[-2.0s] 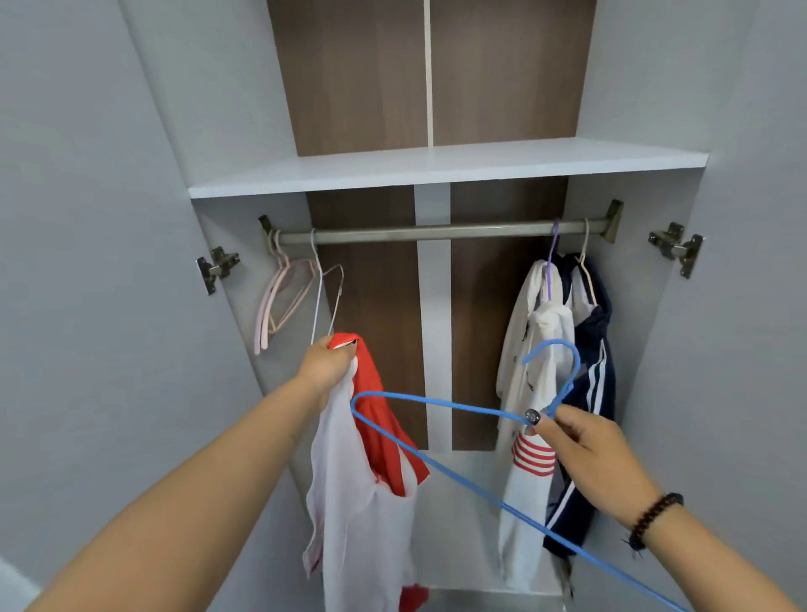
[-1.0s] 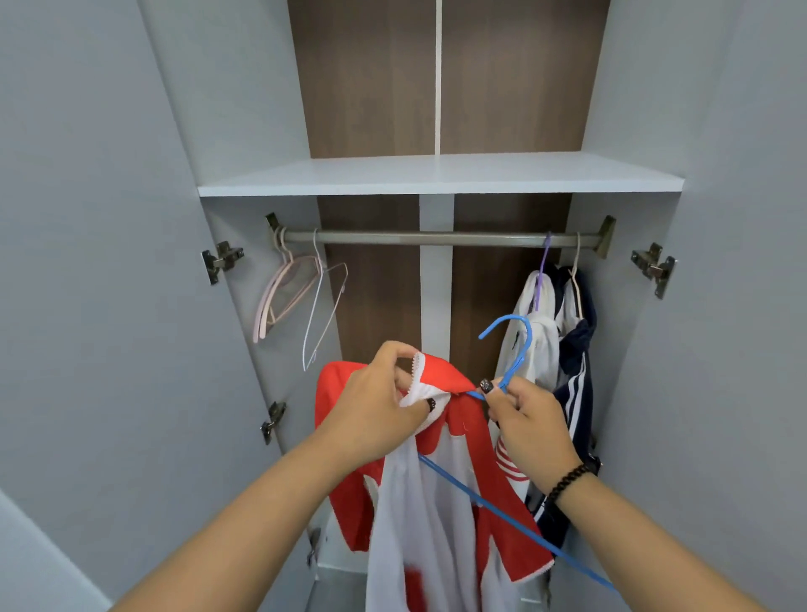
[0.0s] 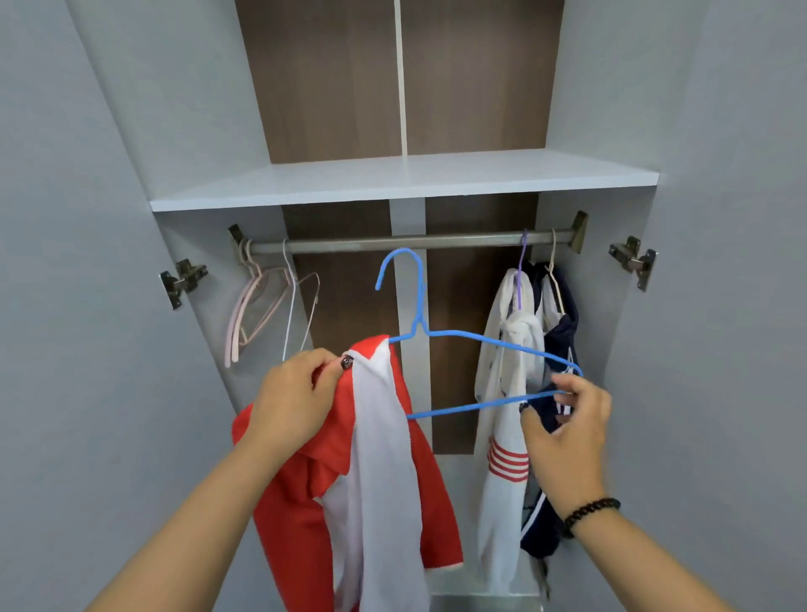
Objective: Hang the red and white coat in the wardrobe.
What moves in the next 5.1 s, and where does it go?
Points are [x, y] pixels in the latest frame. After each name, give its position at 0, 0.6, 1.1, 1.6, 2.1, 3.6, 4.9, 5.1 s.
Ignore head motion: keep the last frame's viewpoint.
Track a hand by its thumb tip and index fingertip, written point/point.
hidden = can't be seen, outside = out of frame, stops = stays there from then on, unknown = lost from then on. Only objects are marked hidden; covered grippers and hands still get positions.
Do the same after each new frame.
red and white jacket: [359, 480] [305, 473] [306, 503] [351, 524] [366, 514] [385, 504] [400, 383] [424, 354]
blue clothes hanger: [422, 347] [335, 292] [302, 309] [278, 390] [343, 424] [376, 414] [412, 330] [436, 304]
left hand: [337, 358]/[342, 378] [253, 345]/[272, 354] [220, 380]/[238, 381] [192, 445]/[210, 442] [261, 460]/[267, 479] [297, 441]/[300, 433] [375, 342]/[379, 338] [407, 324]/[401, 310]
right hand: [525, 407]/[549, 377] [338, 416]/[336, 407] [400, 441]/[401, 447] [517, 456]/[514, 468] [475, 382]/[484, 394] [440, 372]/[424, 367] [405, 329]/[425, 348] [432, 306]/[449, 321]

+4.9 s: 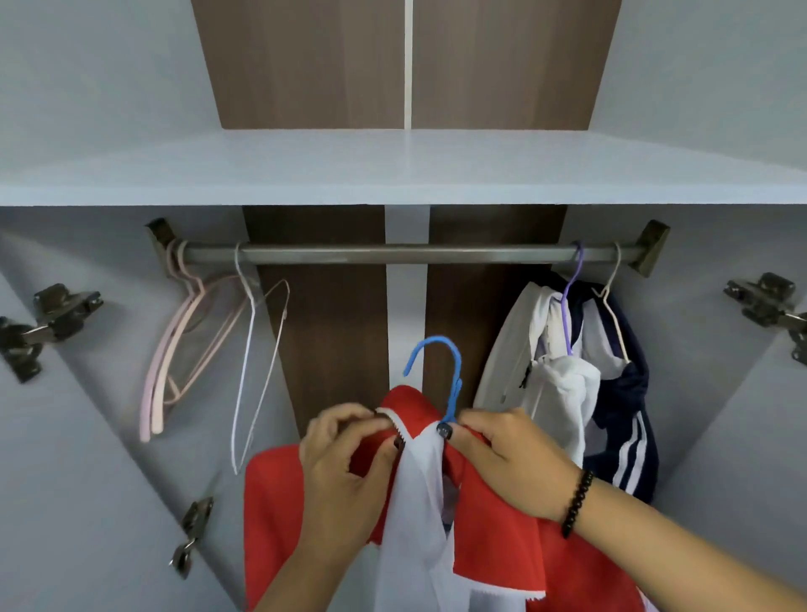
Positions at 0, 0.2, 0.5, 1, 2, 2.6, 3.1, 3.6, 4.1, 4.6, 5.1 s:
red and white jacket: [435, 524] [463, 451] [501, 401] [492, 389] [488, 405] [477, 402] [461, 422] [463, 428] [440, 438] [453, 432] [479, 434]
blue clothes hanger: [449, 419] [473, 365] [481, 313] [471, 285] [470, 301] stops
left hand: [387, 437]/[392, 426] [434, 398]/[421, 371] [447, 364]/[441, 368] [437, 360]/[406, 350] [458, 384]/[455, 380] [430, 398]/[420, 401] [405, 423]/[404, 406] [405, 497]/[409, 475] [376, 470]/[388, 455] [428, 479]/[421, 484] [457, 495]/[422, 507]
right hand: [442, 426]/[473, 456] [468, 366]/[497, 394] [480, 309]/[513, 332] [468, 277]/[484, 297] [479, 311]/[481, 328] [455, 415]/[455, 412] [412, 453]/[431, 468] [404, 427]/[420, 459] [393, 409]/[426, 420] [421, 427]/[444, 433] [472, 344]/[481, 364]

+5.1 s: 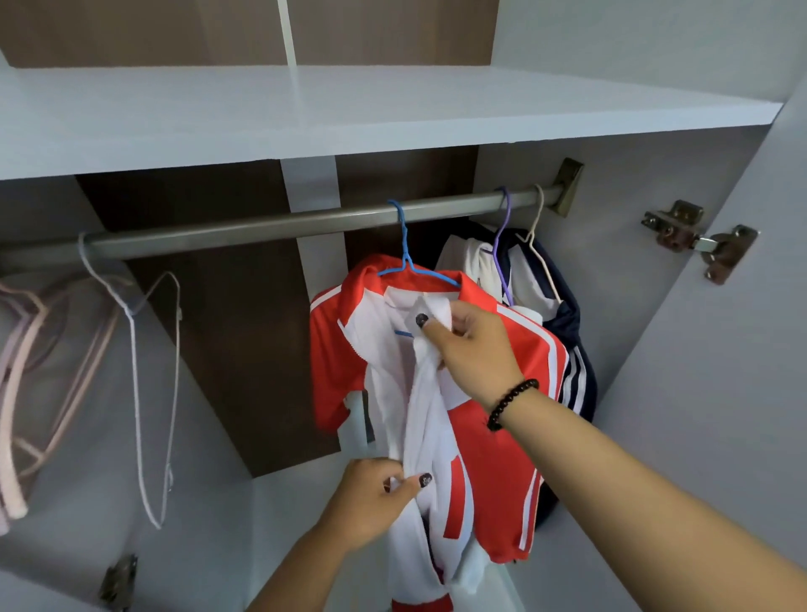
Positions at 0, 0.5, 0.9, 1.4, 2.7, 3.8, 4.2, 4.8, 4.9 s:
red and white jacket: [441, 410] [438, 398] [452, 388] [457, 387] [443, 397] [404, 441] [416, 440] [445, 511] [454, 523]
left hand: [426, 475]/[395, 501] [411, 389]/[408, 415] [439, 440]/[439, 415] [450, 404]/[444, 434] [388, 349]/[412, 348] [306, 377]/[335, 367] [344, 556]/[333, 592] outside outside
right hand: [421, 317]/[432, 336] [426, 434]/[446, 444] [468, 382]/[477, 390] [492, 357]/[508, 371] [457, 504]/[451, 477] [355, 592]/[350, 563] [385, 562]/[379, 555] outside outside

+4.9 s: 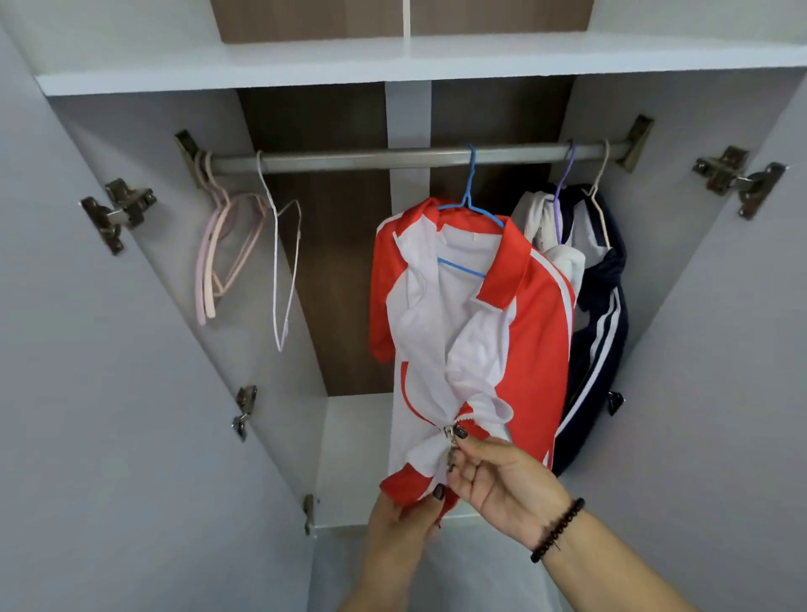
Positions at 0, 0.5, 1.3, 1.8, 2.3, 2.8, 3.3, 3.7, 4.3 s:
red and white jacket: [469, 351] [469, 355] [450, 350] [451, 353] [455, 355] [456, 355] [456, 353] [457, 353] [453, 343]
left hand: [448, 495]/[438, 485] [427, 488]/[428, 468] [418, 430]/[414, 410] [428, 427]/[411, 407] [422, 448]/[411, 427] [428, 469]/[419, 442] [410, 467]/[406, 448] [399, 485]/[399, 468] [377, 484]/[378, 463]
right hand: [450, 440]/[447, 440] [469, 453]/[469, 451] [425, 459]/[422, 439] [425, 467]/[427, 452] [421, 463]/[431, 465] [422, 473]/[431, 476] [404, 486]/[396, 501] [415, 481]/[409, 485] [401, 443]/[385, 444]

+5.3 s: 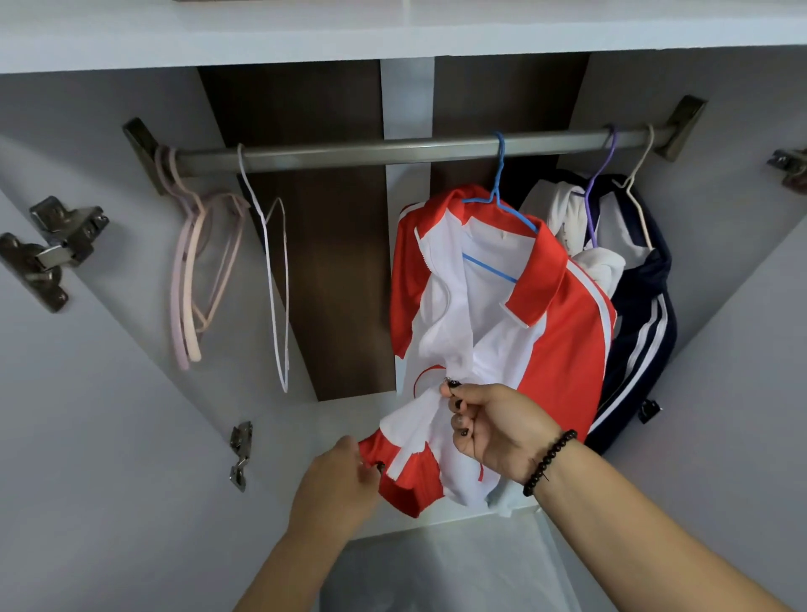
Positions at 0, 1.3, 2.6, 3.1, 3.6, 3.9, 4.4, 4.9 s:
red and white jacket: [492, 351] [486, 355] [481, 358] [505, 331] [509, 317] [511, 315] [525, 310] [504, 324]
left hand: [378, 458]/[368, 459] [377, 488]/[362, 502] [402, 406]/[392, 421] [458, 332]/[450, 344] [442, 363]/[437, 373] [435, 334]/[442, 326] [490, 281]/[500, 271] [531, 281]/[506, 243]
right hand: [442, 393]/[436, 393] [459, 389]/[449, 387] [454, 326]/[444, 326] [466, 314]/[460, 312] [467, 308]/[461, 305] [480, 316]/[467, 319] [563, 270]/[561, 251] [578, 289]/[578, 259]

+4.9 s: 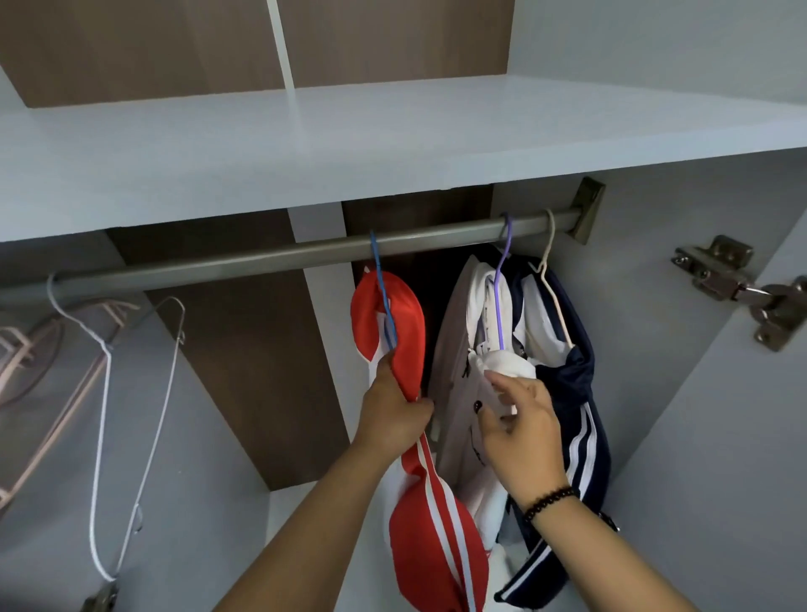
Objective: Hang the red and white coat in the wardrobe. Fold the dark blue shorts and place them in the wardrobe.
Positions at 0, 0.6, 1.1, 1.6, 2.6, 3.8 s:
red and white jacket: [416, 442] [454, 431] [459, 454] [446, 469] stops
blue clothes hanger: [385, 300] [443, 295] [444, 297] [444, 297] [444, 297] hidden
left hand: [432, 397]/[406, 349] [490, 383]/[464, 348] [496, 479]/[476, 450] outside unknown
right hand: [485, 409]/[482, 372] [542, 426]/[520, 387] [575, 508]/[560, 470] outside unknown

